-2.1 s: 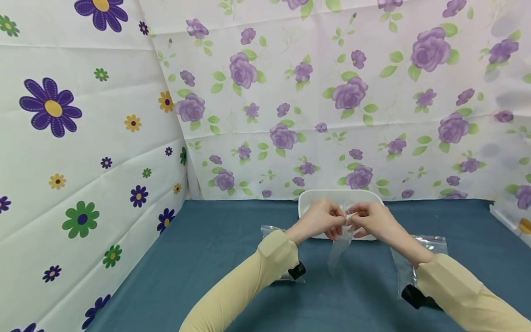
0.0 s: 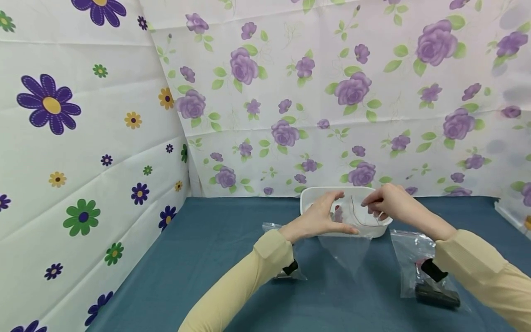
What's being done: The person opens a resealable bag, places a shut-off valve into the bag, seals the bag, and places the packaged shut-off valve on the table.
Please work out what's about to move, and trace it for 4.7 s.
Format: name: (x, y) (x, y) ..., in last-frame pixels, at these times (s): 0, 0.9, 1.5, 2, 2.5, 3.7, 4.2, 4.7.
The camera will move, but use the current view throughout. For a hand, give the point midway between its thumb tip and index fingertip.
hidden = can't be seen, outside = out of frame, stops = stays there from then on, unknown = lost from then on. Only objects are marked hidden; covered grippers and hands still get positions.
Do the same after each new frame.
clear resealable plastic bag: (350, 242) (355, 249) (355, 253) (352, 259) (347, 263) (345, 265) (344, 264) (340, 263)
left hand: (345, 207) (353, 216) (351, 227) (341, 229) (332, 228) (325, 232) (324, 233) (320, 232)
right hand: (360, 206) (357, 205) (350, 212) (339, 211) (339, 205) (331, 216) (323, 210) (323, 204)

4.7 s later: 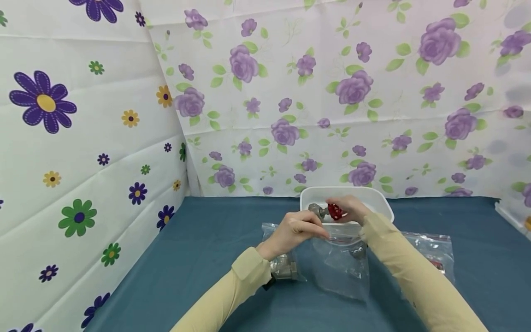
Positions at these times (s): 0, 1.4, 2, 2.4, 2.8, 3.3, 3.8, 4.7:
clear resealable plastic bag: (341, 265) (346, 265) (348, 257) (351, 254) (350, 257) (342, 263) (351, 260) (354, 260)
steel shut-off valve with red handwheel: (325, 212) (372, 187) (373, 193) (370, 200) (368, 213) (367, 223) (366, 232) (362, 252)
left hand: (320, 233) (327, 230) (331, 224) (334, 223) (334, 223) (337, 226) (342, 225) (343, 235)
right hand: (324, 204) (370, 170) (371, 172) (369, 179) (362, 193) (359, 201) (352, 214) (349, 235)

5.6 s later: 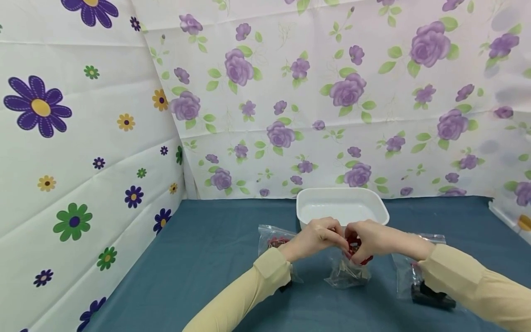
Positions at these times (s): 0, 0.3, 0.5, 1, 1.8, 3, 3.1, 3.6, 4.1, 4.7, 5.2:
left hand: (340, 245) (341, 243) (341, 243) (344, 243) (346, 240) (337, 234) (336, 233) (331, 225) (327, 229) stops
right hand: (342, 249) (343, 243) (351, 237) (360, 245) (368, 236) (368, 230) (368, 230) (367, 230) (367, 231) (371, 232) (359, 229)

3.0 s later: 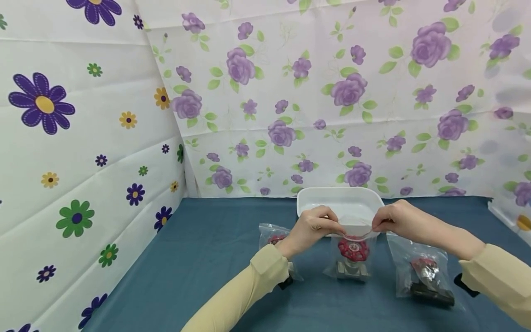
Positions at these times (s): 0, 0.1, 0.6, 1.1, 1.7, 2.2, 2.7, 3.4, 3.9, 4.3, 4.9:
left hand: (338, 232) (336, 231) (332, 223) (328, 228) stops
right hand: (369, 229) (368, 229) (367, 228) (367, 229) (371, 231) (360, 227) (335, 228) (334, 229) (334, 230) (333, 229) (340, 231)

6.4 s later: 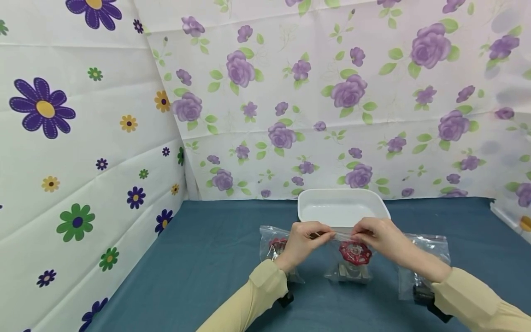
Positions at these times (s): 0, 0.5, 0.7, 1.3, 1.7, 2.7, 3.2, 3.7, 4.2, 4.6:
right hand: (347, 235) (347, 235) (348, 236) (352, 238) (352, 237) (357, 238) (358, 239) (359, 238) (366, 239) (369, 240)

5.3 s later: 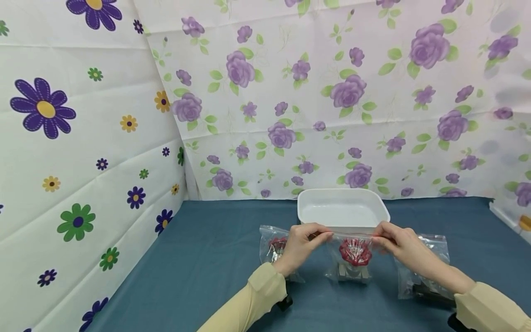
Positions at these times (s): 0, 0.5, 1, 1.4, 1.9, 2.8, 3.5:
steel shut-off valve with red handwheel: (354, 261) (354, 263) (354, 273) stops
right hand: (366, 238) (365, 235) (361, 234) (359, 234) (356, 237) (356, 242) unknown

